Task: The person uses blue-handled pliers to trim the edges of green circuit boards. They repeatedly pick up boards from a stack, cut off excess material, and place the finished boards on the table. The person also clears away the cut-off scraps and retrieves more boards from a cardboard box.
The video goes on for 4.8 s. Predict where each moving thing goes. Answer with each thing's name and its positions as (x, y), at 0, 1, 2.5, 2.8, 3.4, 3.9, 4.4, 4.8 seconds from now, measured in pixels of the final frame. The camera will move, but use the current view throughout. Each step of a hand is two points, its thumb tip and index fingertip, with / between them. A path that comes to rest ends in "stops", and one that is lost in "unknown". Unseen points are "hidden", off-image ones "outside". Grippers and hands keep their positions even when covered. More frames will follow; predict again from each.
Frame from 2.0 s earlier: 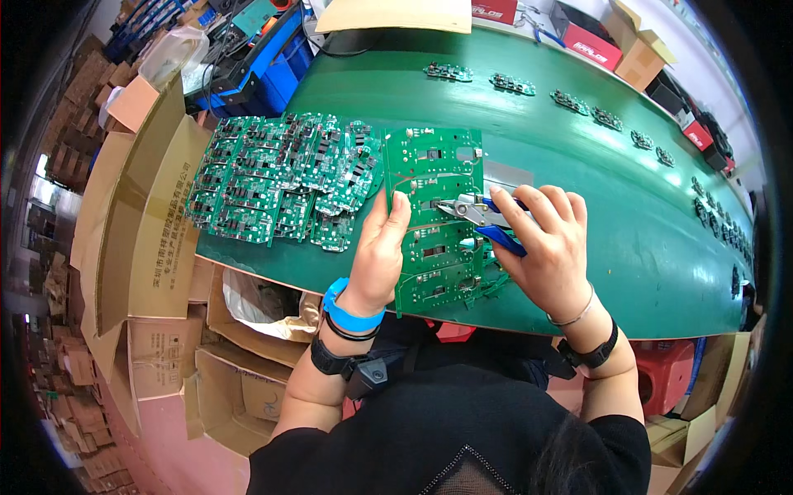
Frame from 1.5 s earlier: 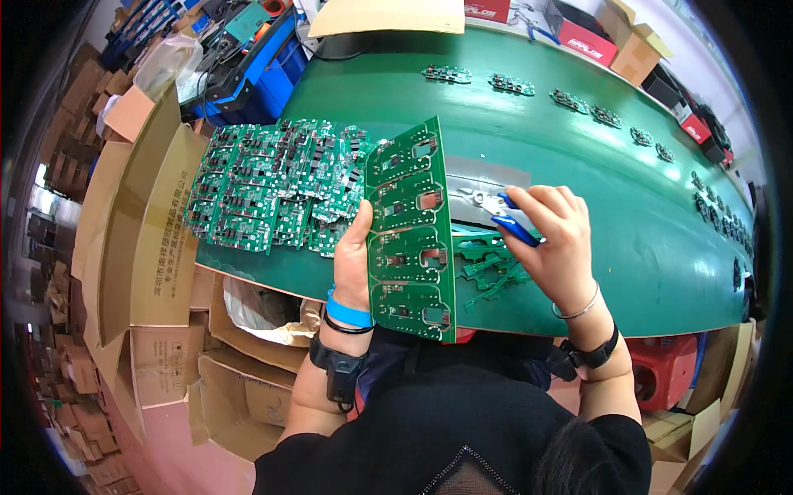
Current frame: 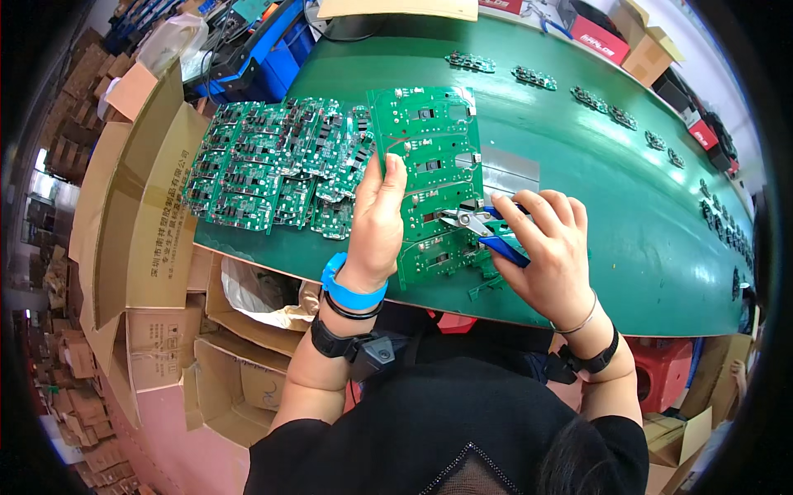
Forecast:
blue-handled pliers: (486, 228) (510, 195) (478, 248) (478, 245) (506, 193) (563, 291) (574, 254) (574, 254)
green four-board circuit panel: (429, 186) (420, 210) (412, 172) (407, 171) (420, 212) (431, 214) (467, 228) (478, 111)
left hand: (391, 156)/(414, 134) (374, 171)/(432, 157) (360, 136)/(397, 119) (358, 135)/(395, 119) (375, 172)/(432, 158) (393, 173)/(446, 168) (426, 177)/(484, 187) (472, 123)/(478, 81)
right hand: (506, 254)/(500, 198) (517, 217)/(522, 175) (503, 275)/(493, 222) (503, 272)/(493, 221) (514, 217)/(520, 177) (570, 305)/(572, 265) (510, 232)/(512, 219) (512, 257)/(521, 252)

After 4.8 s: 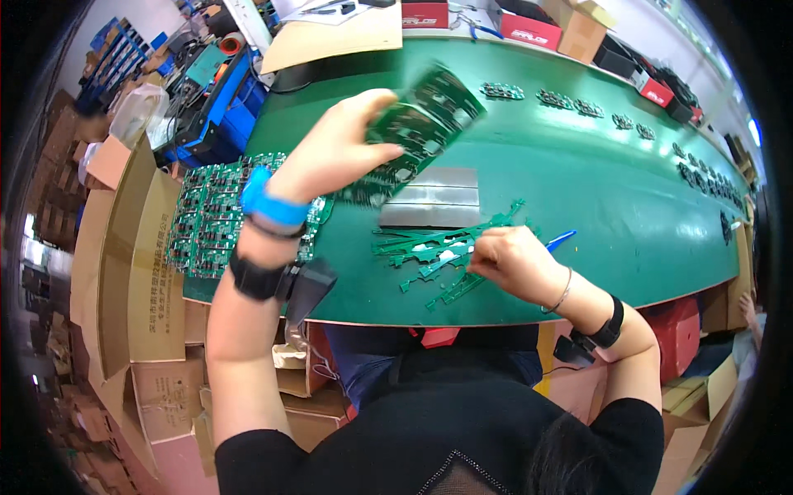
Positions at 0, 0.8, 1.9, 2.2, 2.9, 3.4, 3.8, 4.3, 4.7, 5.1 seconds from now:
green four-board circuit panel: (409, 139) (437, 167) (416, 158) (405, 157) (421, 168) (423, 163) hidden hidden hidden hidden
small green circuit board: hidden hidden hidden hidden hidden hidden hidden hidden (377, 89) (388, 58)
small green circuit board: hidden hidden hidden hidden hidden hidden (397, 147) (418, 175) (385, 137) (359, 123)
small green circuit board: hidden hidden hidden hidden hidden hidden (376, 157) (394, 190) (371, 158) (348, 145)
thin green edge strip: hidden hidden (441, 203) (485, 267) hidden hidden hidden hidden hidden hidden
left hand: (404, 152)/(405, 109) (427, 169)/(438, 145) (417, 133)/(419, 132) (406, 135)/(407, 135) (411, 158)/(417, 152) (415, 150)/(406, 144) (404, 123)/(395, 126) (427, 134)/(435, 125) (374, 99)/(379, 96) (353, 89)/(353, 91)
right hand: (473, 270)/(482, 264) (468, 188)/(478, 178) (486, 176)/(482, 182) (524, 227)/(530, 228) (444, 162)/(450, 155) (443, 149)/(449, 139) (469, 113)/(470, 109) (414, 112)/(412, 104) (404, 94)/(419, 92) (417, 68)/(416, 63)

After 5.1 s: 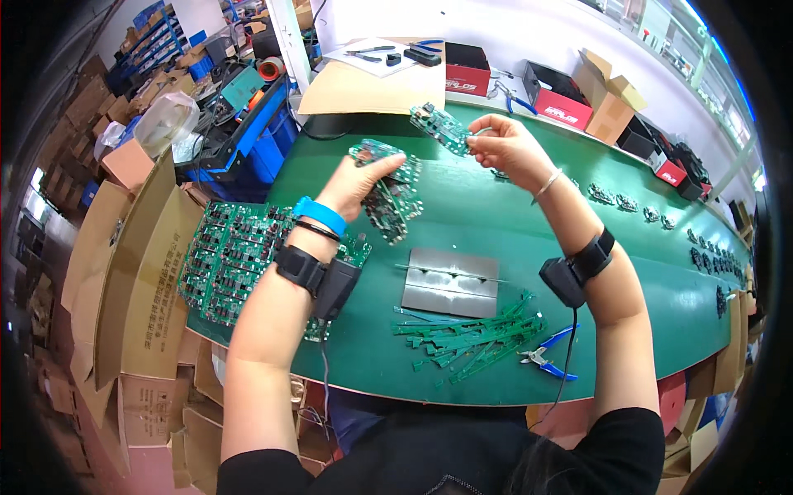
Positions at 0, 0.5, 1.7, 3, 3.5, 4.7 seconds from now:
small green circuit board: (441, 129) (554, 191) stops
small green circuit board: (387, 161) (377, 134) hidden (500, 176) stops
small green circuit board: (403, 198) (388, 170) (334, 160) (439, 162) stops
small green circuit board: (384, 215) (368, 177) (292, 153) (351, 187) stops
thin green edge strip: (451, 273) (451, 273) (451, 273) (429, 269) hidden hidden
bunch of green scrap strips: (471, 339) (471, 339) (471, 339) (471, 339) (452, 335) (434, 380)
left hand: (401, 157)/(399, 158) (379, 125)/(382, 130) (292, 122)/(286, 129) (422, 418)/(434, 406) (441, 415)/(452, 412) (450, 410)/(465, 385)
right hand: (469, 145)/(468, 138) (449, 151)/(452, 147) (350, 153)/(349, 146) (463, 276)/(465, 273) (487, 350)/(474, 309) (454, 394)/(440, 356)

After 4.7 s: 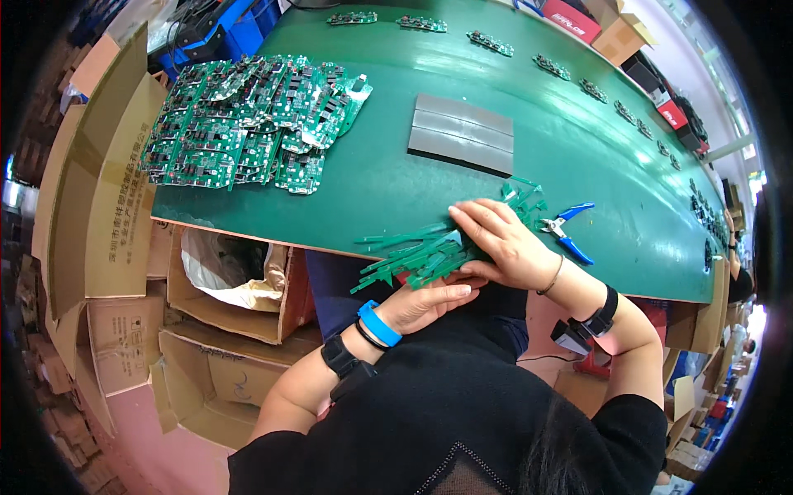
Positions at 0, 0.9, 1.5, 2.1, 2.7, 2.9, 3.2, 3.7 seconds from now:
bunch of green scrap strips: (446, 245) (340, 288) (256, 244) (238, 258) stops
thin green scrap strip: hidden (506, 194) (506, 194) (485, 192) (471, 191) (471, 196) (447, 219) (402, 240)
left hand: (463, 286)/(476, 258) (306, 278)/(335, 269) (224, 250)/(234, 237) (336, 255)/(340, 244) (401, 298)/(415, 284) (408, 294)/(424, 286) (413, 260)/(436, 261) (405, 219)/(419, 240)
right hand: (467, 266)/(454, 213) (349, 309)/(321, 272) (216, 309)/(214, 301) (529, 192)/(528, 174) (500, 215)/(507, 212) (499, 229)/(504, 219) (463, 248)/(459, 240) (410, 271)/(405, 266)

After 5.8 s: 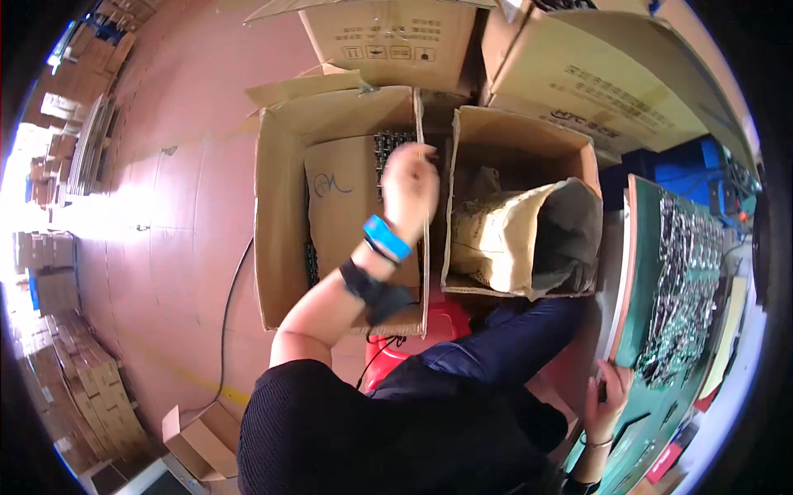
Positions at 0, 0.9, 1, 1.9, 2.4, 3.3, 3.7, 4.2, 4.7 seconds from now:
stack of green circuit panels: (392, 151) (379, 174) (375, 176) (477, 279) (564, 418) (616, 391) (470, 352) (522, 344) (643, 378)
yellow rubber band: hidden hidden hidden (484, 276) (593, 420) (627, 438) (478, 354) (505, 364) hidden
left hand: (422, 165)/(429, 152) (380, 183)/(352, 173) (372, 187)/(346, 178) (438, 281)/(463, 269) (580, 330)/(576, 367) (562, 451)/(609, 391) (391, 271)/(456, 268) (490, 264)/(542, 270) (703, 343)/(676, 314)
right hand: (595, 382)/(601, 365) (583, 393)/(586, 383) (584, 391)/(588, 381) (617, 351)/(632, 302) (646, 439)/(618, 368) (602, 408)/(606, 379) (534, 415)/(539, 365) (593, 374)/(560, 317) (660, 415)/(663, 384)

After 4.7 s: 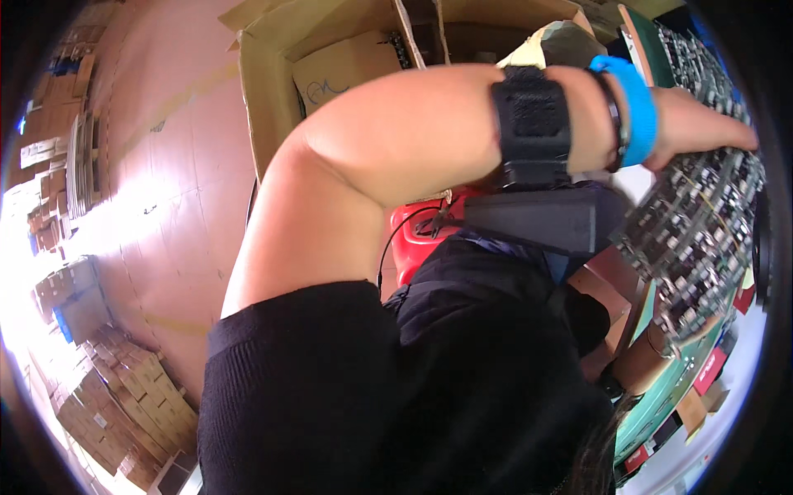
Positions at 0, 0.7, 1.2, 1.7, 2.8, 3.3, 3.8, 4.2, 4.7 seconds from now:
blue-handled pliers: (632, 429) (632, 429) (632, 429) (629, 453) (622, 444) (647, 395) (645, 398) (615, 374) (619, 358)
stack of green circuit panels: (696, 223) (713, 351) (703, 429) (675, 423) (659, 432) (659, 432) (659, 432) (659, 432) hidden
yellow rubber band: hidden hidden (710, 412) (671, 411) (644, 419) (644, 419) (644, 419) (644, 419) (669, 406)
right hand: (715, 289)/(710, 253) (682, 417)/(700, 399) (638, 432)/(673, 419) (621, 438)/(624, 425) (622, 459)/(639, 430) (638, 402)/(652, 369) (639, 399)/(648, 380) (609, 387)/(633, 384) (610, 371)/(636, 369)

